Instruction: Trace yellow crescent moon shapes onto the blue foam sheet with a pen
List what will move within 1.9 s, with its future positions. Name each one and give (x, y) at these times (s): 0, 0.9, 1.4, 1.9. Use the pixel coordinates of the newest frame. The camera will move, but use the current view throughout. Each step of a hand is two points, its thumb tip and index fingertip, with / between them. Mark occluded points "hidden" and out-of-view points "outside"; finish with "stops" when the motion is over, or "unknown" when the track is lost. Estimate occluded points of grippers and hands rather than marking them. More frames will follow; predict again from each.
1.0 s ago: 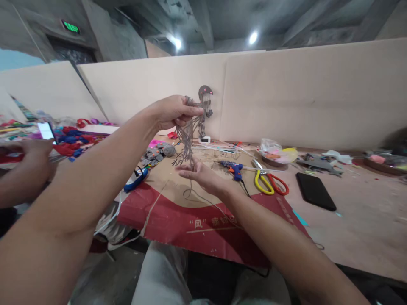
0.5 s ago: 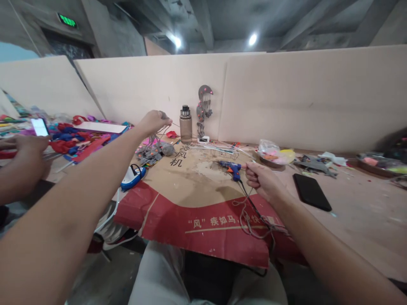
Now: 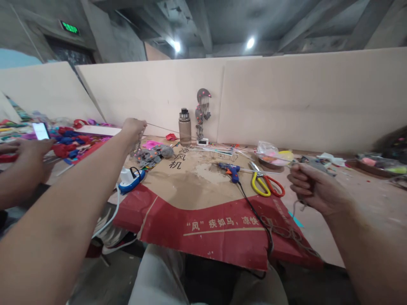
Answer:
grey cord bundle: (138, 142) (195, 181) (141, 143) (210, 174)
left hand: (150, 125)/(147, 126) (205, 159)/(198, 158) unknown
right hand: (296, 164)/(298, 174) (231, 164)/(236, 171) (293, 171)/(293, 183) (226, 167)/(228, 176)

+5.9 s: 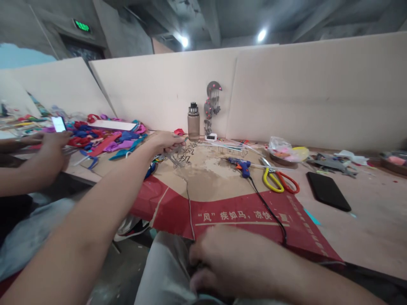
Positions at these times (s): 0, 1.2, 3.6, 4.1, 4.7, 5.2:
grey cord bundle: (170, 154) (173, 169) stops
yellow crescent moon template: (301, 152) (301, 152) (301, 152) (328, 132) (241, 165) (235, 184)
left hand: (189, 138)/(183, 147) (178, 157)/(167, 155) (235, 157)/(230, 164) (235, 156)/(231, 162) (239, 163)/(235, 164) (236, 181)/(230, 181)
right hand: (186, 286)/(197, 279) (203, 173)/(202, 169) (303, 151)/(305, 152) (328, 142)/(327, 141) (262, 166)/(261, 168) (313, 219)/(312, 223)

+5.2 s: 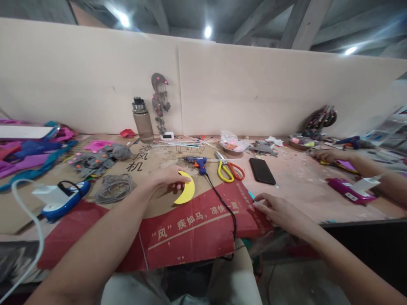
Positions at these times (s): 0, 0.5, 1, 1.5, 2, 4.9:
red and brown cardboard mat: (175, 210) (182, 207) (176, 197) (173, 196) (170, 189) (167, 185)
left hand: (193, 182)/(188, 183) (211, 184)/(208, 173) (218, 249)/(231, 211) (225, 245)/(227, 219) (223, 231)/(227, 209) (221, 224)/(231, 208)
right hand: (254, 202)/(255, 204) (252, 200)/(249, 202) (255, 195)/(246, 193) (290, 245)/(298, 259) (255, 251)/(249, 251) (235, 210)/(229, 197)

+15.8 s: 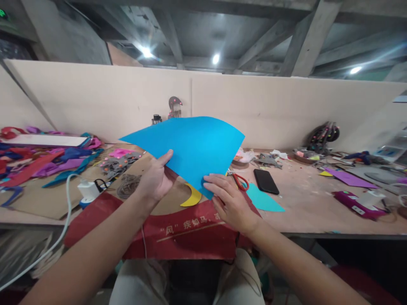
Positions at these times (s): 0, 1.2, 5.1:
blue foam sheet: (194, 148) (181, 128) (225, 201)
left hand: (172, 147)/(176, 140) (152, 147)/(149, 136) (188, 200)/(198, 202)
right hand: (217, 197)/(207, 188) (235, 179)/(235, 177) (217, 155)/(218, 157)

